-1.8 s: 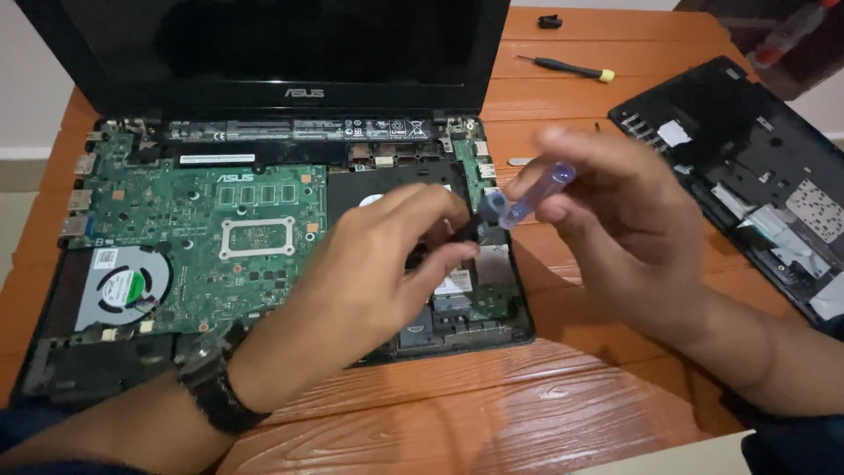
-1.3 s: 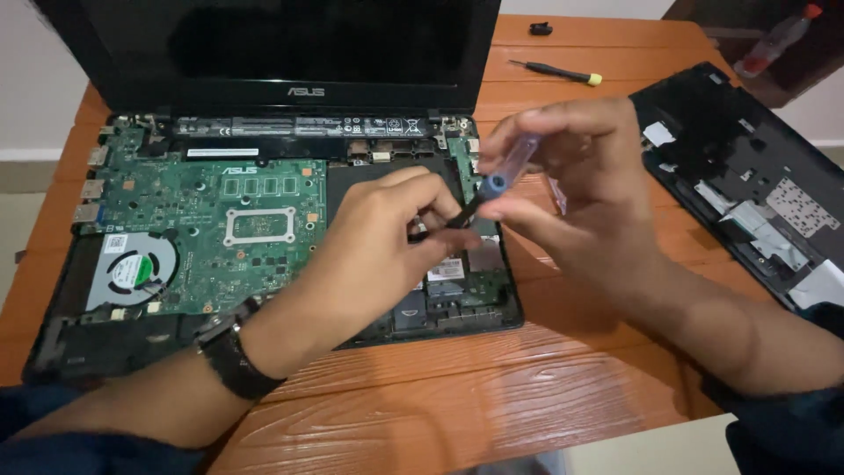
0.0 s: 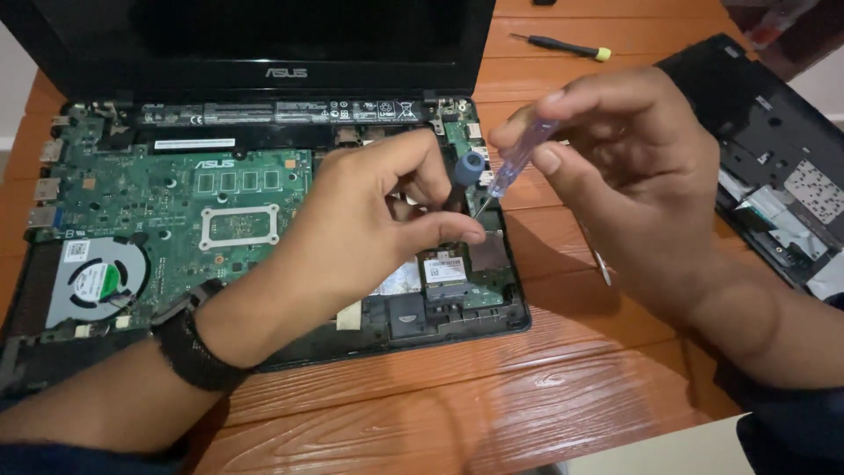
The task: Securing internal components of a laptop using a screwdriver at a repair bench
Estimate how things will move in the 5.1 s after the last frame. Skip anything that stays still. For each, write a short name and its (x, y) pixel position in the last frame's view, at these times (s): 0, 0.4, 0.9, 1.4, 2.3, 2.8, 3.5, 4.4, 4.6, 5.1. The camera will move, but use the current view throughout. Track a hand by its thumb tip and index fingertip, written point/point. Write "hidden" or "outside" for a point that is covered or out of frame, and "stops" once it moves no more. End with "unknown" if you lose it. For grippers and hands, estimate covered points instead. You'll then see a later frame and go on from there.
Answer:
black screwdriver with blue cap: (458, 193) (461, 196) (443, 180) (453, 179) (473, 176) (460, 174) (482, 177) (478, 175) (485, 184) (469, 178)
clear purple screwdriver: (512, 168) (514, 164) (515, 171) (514, 167) (504, 181) (517, 187) (516, 186) (522, 179) (529, 189) (523, 174)
left hand: (489, 233)/(421, 213) (493, 243)/(465, 229) (468, 213)/(474, 202) (487, 225)/(495, 125) (466, 197)/(509, 122) (475, 191)/(499, 135) (476, 190)/(508, 157) (473, 182)/(497, 166) (484, 201)/(507, 163) (487, 201)/(510, 155)
right hand: (535, 150)/(552, 114) (527, 163)/(554, 112) (528, 191)/(562, 131) (528, 173)/(568, 121) (525, 178)/(535, 135) (548, 180)/(563, 146) (564, 170)/(555, 146) (559, 156)/(560, 119) (553, 186)/(578, 138) (555, 155)/(585, 103)

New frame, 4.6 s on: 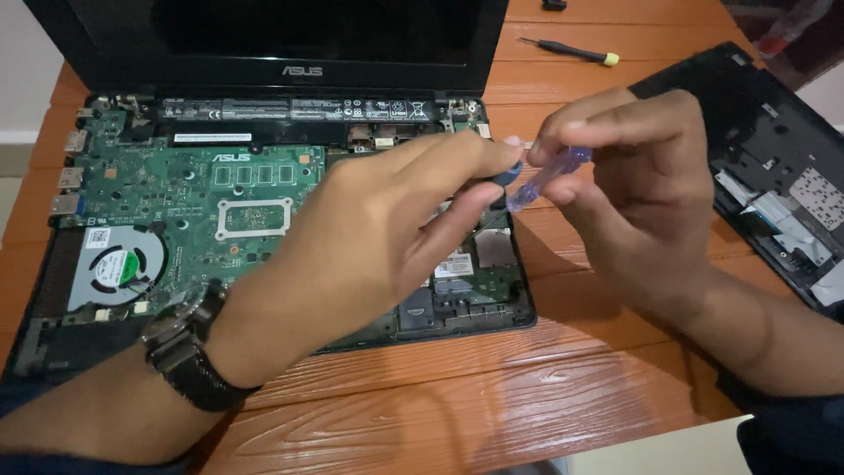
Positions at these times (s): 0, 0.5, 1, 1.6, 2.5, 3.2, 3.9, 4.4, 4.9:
black screwdriver with blue cap: (493, 178) (478, 173) (477, 169) (475, 187) (473, 184) (470, 176) (476, 183) (456, 189) (451, 172)
clear purple screwdriver: (535, 185) (530, 170) (526, 178) (531, 170) (531, 178) (535, 177) (529, 189) (527, 179) (512, 179)
left hand: (492, 194)/(515, 159) (495, 195)/(518, 151) (475, 183)/(502, 141) (498, 210)/(466, 196) (496, 208)/(508, 159) (481, 197)/(492, 151) (472, 199)/(512, 150) (453, 177)/(478, 119) (459, 190)/(468, 124)
right hand: (558, 182)/(584, 136) (561, 153)/(591, 102) (567, 155)/(568, 140) (566, 152)/(570, 112) (552, 177)/(586, 119) (555, 177)/(584, 132) (538, 194)/(564, 142) (552, 173)/(565, 136) (500, 207)/(545, 127)

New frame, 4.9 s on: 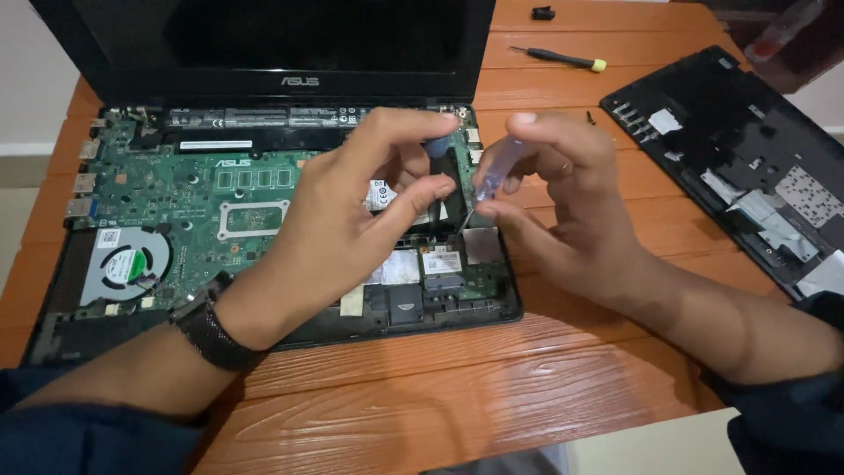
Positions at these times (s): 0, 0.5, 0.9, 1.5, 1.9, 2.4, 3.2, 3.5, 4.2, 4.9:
black screwdriver with blue cap: (437, 172) (449, 175) (446, 169) (432, 183) (435, 178) (443, 180) (447, 182) (450, 184) (456, 188) (472, 201)
clear purple screwdriver: (493, 177) (496, 168) (501, 164) (511, 168) (507, 166) (507, 167) (504, 169) (503, 172) (502, 171) (514, 161)
left hand: (444, 188)/(450, 126) (449, 201)/(466, 124) (441, 188)/(457, 112) (434, 178)/(438, 125) (447, 186)/(443, 117) (448, 190)/(459, 147) (451, 198)/(453, 143) (455, 203)/(455, 152) (462, 214)/(465, 178) (464, 227)/(463, 207)
right hand: (484, 204)/(520, 128) (484, 207)/(517, 105) (484, 200)/(528, 108) (520, 174)/(550, 119) (520, 170)/(558, 103) (516, 177)/(555, 100) (507, 185)/(535, 115) (503, 188)/(534, 116) (502, 194)/(528, 119) (491, 206)/(492, 155)

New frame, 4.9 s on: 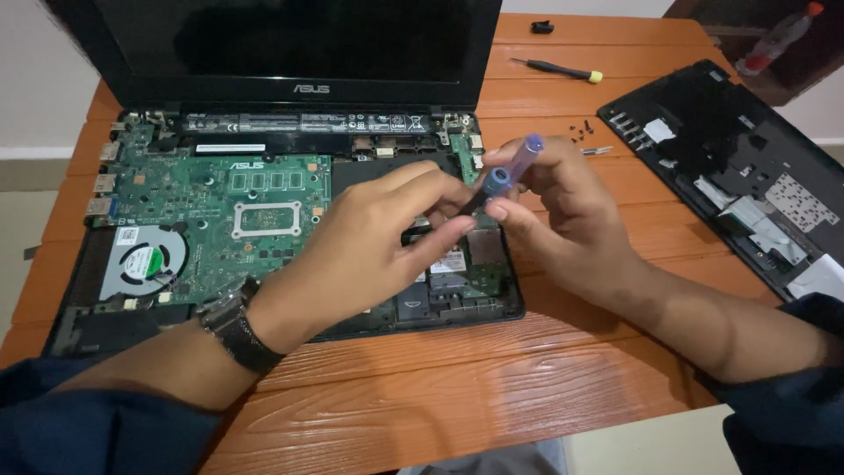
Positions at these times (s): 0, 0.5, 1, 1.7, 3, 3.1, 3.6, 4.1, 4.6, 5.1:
black screwdriver with blue cap: (476, 202) (478, 202) (484, 211) (488, 219) (465, 201) (461, 199) (455, 200) (444, 195) (443, 179) (436, 165)
clear purple screwdriver: (516, 165) (521, 167) (527, 190) (535, 202) (515, 187) (514, 184) (511, 181) (506, 174) (515, 173) (503, 183)
left hand: (469, 227)/(468, 208) (474, 231)/(468, 206) (477, 236)/(462, 222) (479, 242)/(468, 222) (471, 228)/(453, 212) (473, 223)/(446, 217) (472, 231)/(447, 218) (469, 222)/(436, 220) (468, 218)/(441, 215) (459, 196)/(438, 199)
right hand: (494, 208)/(495, 159) (501, 207)/(526, 136) (512, 208)/(540, 168) (501, 226)/(562, 184) (521, 196)/(535, 144) (521, 198)/(539, 127) (512, 195)/(563, 146) (508, 192)/(537, 126) (503, 200)/(552, 119) (499, 213)/(538, 132)

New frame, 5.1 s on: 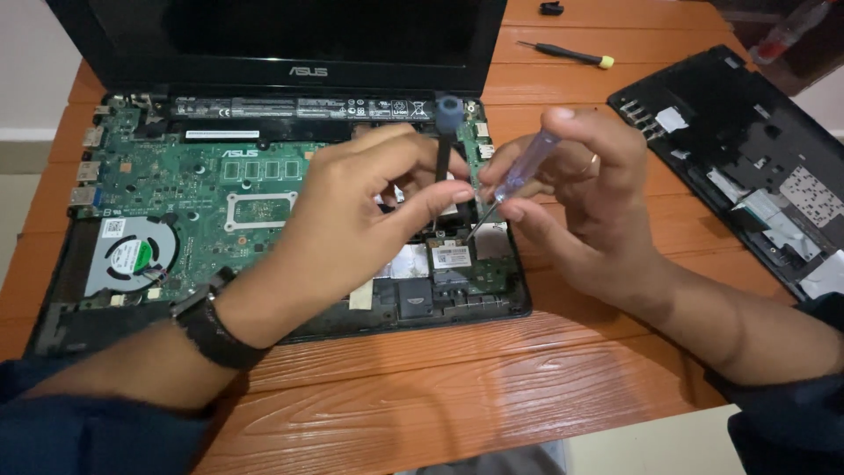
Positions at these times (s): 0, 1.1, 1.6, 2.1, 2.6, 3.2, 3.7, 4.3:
black screwdriver with blue cap: (443, 156) (362, 104) (331, 89) (327, 85) (300, 51) hidden hidden hidden
clear purple screwdriver: (514, 177) (519, 174) (519, 174) (520, 173) (517, 170) (513, 169) (527, 154) (547, 158)
left hand: (467, 190)/(444, 193) (369, 135)/(389, 55) (341, 122)/(348, 36) (339, 120)/(343, 32) (330, 89)/outside (375, 143)/(404, 106) (368, 137)/(405, 94) (337, 114)/(339, 35)
right hand: (509, 208)/(555, 121) (519, 201)/(553, 116) (522, 197)/(551, 119) (521, 194)/(550, 117) (515, 190)/(545, 107) (499, 196)/(543, 105) (488, 199)/(560, 82) (527, 175)/(566, 135)

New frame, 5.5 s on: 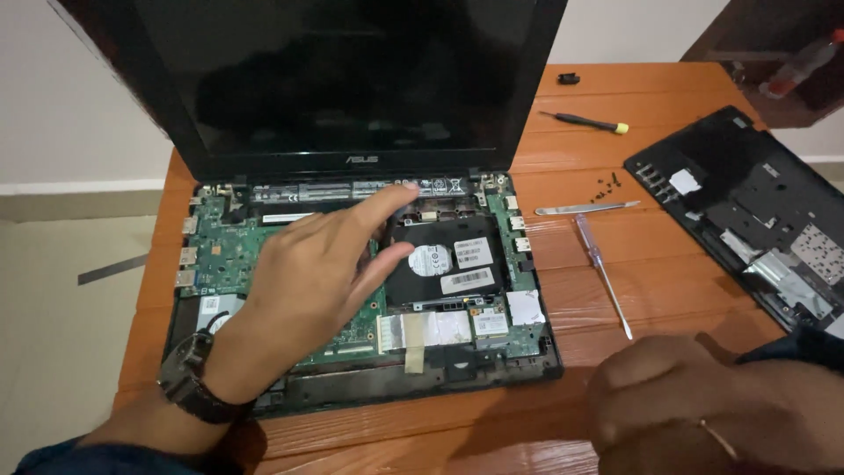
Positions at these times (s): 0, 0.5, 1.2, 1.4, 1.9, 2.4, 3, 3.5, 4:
black screwdriver with blue cap: hidden (352, 185) (353, 189) (354, 191) (355, 193) (360, 196) (359, 188) (367, 193) (364, 186)
clear purple screwdriver: hidden hidden (522, 260) (522, 261) (517, 264) (515, 268) (508, 270) stops
left hand: (406, 250)/(404, 190) (368, 214)/(347, 136) (362, 215)/(353, 143) (362, 215)/(356, 146) (362, 218)/(360, 148) (367, 220)/(366, 153) (374, 210)/(358, 150) (380, 215)/(373, 156) (371, 220)/(364, 145)
right hand: outside (614, 357)/(653, 335) (540, 265)/(512, 241) (543, 262)/(510, 243) (532, 267)/(499, 251) (529, 272)/(497, 256) (521, 273)/(485, 266) (515, 273)/(480, 265) (508, 273)/(479, 264)

